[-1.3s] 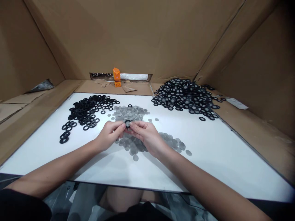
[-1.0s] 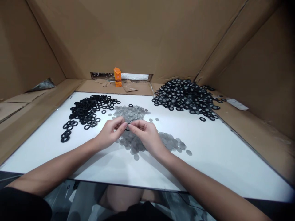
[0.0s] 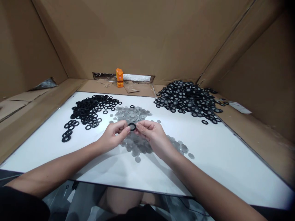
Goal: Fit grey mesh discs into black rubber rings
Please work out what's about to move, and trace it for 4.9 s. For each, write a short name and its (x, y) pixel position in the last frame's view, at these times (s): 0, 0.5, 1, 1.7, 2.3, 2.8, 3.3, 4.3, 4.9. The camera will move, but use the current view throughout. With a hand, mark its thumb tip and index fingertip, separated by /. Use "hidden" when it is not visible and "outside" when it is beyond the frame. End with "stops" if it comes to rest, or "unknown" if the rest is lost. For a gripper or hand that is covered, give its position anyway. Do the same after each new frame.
grey mesh disc: hidden hidden hidden hidden hidden hidden hidden (141, 130) (134, 129)
left hand: (131, 127)/(123, 135) (133, 128)/(125, 132) (134, 130)/(126, 134) (132, 129)/(125, 133) (134, 132)/(125, 137) (108, 112)/(105, 109) (106, 107)/(104, 112) (131, 122)/(131, 128) (134, 124)/(131, 133)
right hand: (135, 124)/(134, 128) (132, 125)/(132, 130) (132, 125)/(132, 131) (134, 127)/(130, 130) (133, 129)/(133, 132) (143, 120)/(144, 118) (142, 128)/(144, 128) (139, 130)/(141, 131) (134, 128)/(135, 128)

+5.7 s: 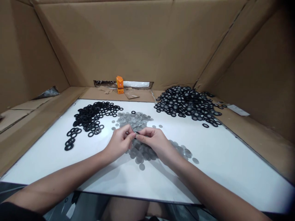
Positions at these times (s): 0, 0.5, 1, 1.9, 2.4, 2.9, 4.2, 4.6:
black rubber ring: (136, 133) (139, 133) (138, 136) (138, 140) (134, 133) stops
left hand: (136, 132)/(130, 138) (138, 135)/(133, 140) (139, 133)/(132, 138) (140, 135)/(133, 142) (131, 129)/(127, 138) (133, 131)/(127, 140) (124, 121)/(121, 130) (134, 132)/(127, 140)
right hand: (135, 135)/(138, 138) (139, 130)/(146, 136) (138, 137)/(137, 130) (137, 140)/(132, 129) (134, 131)/(135, 138) (134, 132)/(134, 137) (136, 132)/(137, 135) (133, 135)/(134, 139)

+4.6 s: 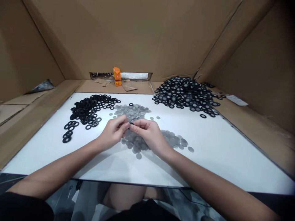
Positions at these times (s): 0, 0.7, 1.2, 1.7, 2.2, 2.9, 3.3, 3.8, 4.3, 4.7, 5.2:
right hand: (130, 125)/(131, 130) (130, 125)/(130, 127) (129, 127)/(127, 130) (129, 125)/(127, 127) (127, 128)/(127, 128) (131, 128)/(132, 129) (129, 128)/(132, 133) (133, 124)/(131, 128) (136, 121)/(132, 122) (134, 129)/(130, 121) (136, 128)/(131, 124)

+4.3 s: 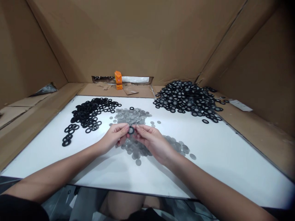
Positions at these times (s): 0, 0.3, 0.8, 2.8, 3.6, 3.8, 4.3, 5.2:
black rubber ring: hidden hidden hidden hidden (112, 111) (113, 111) (123, 116) (134, 125)
left hand: (129, 125)/(127, 137) (129, 126)/(128, 138) (134, 132)/(127, 135) (101, 110)/(102, 108) (108, 107)/(108, 110) (113, 111)/(113, 115) (123, 114)/(123, 118) (135, 128)/(131, 132)
right hand: (136, 126)/(131, 126) (133, 133)/(130, 125) (135, 133)/(131, 129) (120, 213)/(105, 206) (135, 141)/(137, 136) (136, 137)/(139, 136) (138, 126)/(136, 126) (134, 125)/(136, 128)

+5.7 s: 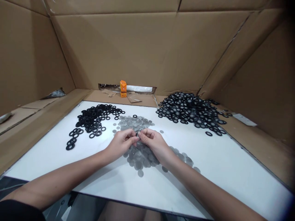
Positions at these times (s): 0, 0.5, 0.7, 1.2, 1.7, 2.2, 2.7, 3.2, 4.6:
black rubber ring: (138, 134) (138, 135) (139, 136) (143, 137) (142, 138) (140, 139) (140, 139) (140, 140) (135, 134)
left hand: (139, 136)/(134, 143) (140, 136)/(135, 141) (138, 136)/(135, 143) (142, 139)/(137, 144) (143, 136)/(136, 141) (142, 137)/(135, 143) (141, 139)/(136, 145) (140, 138)/(135, 144) (135, 132)/(127, 142)
right hand: (137, 132)/(139, 137) (137, 134)/(137, 134) (139, 134)/(140, 137) (143, 134)/(150, 138) (142, 140)/(148, 137) (143, 138)/(143, 130) (144, 138)/(144, 132) (142, 140)/(140, 132) (135, 135)/(135, 140)

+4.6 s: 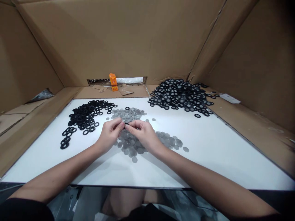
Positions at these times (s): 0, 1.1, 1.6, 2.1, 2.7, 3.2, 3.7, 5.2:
black rubber ring: (126, 124) (126, 124) (127, 124) (128, 124) (128, 123) (128, 125) (129, 128) (130, 129)
left hand: (125, 122)/(119, 133) (123, 120)/(121, 129) (125, 121)/(121, 130) (128, 125)/(123, 130) (127, 121)/(121, 132) (128, 123)/(121, 131) (129, 127)/(122, 135) (129, 128)/(125, 135)
right hand: (125, 125)/(126, 130) (124, 124)/(125, 130) (126, 125)/(129, 128) (127, 126)/(128, 130) (126, 125)/(127, 129) (126, 126)/(127, 130) (128, 130)/(131, 134) (130, 131)/(130, 132)

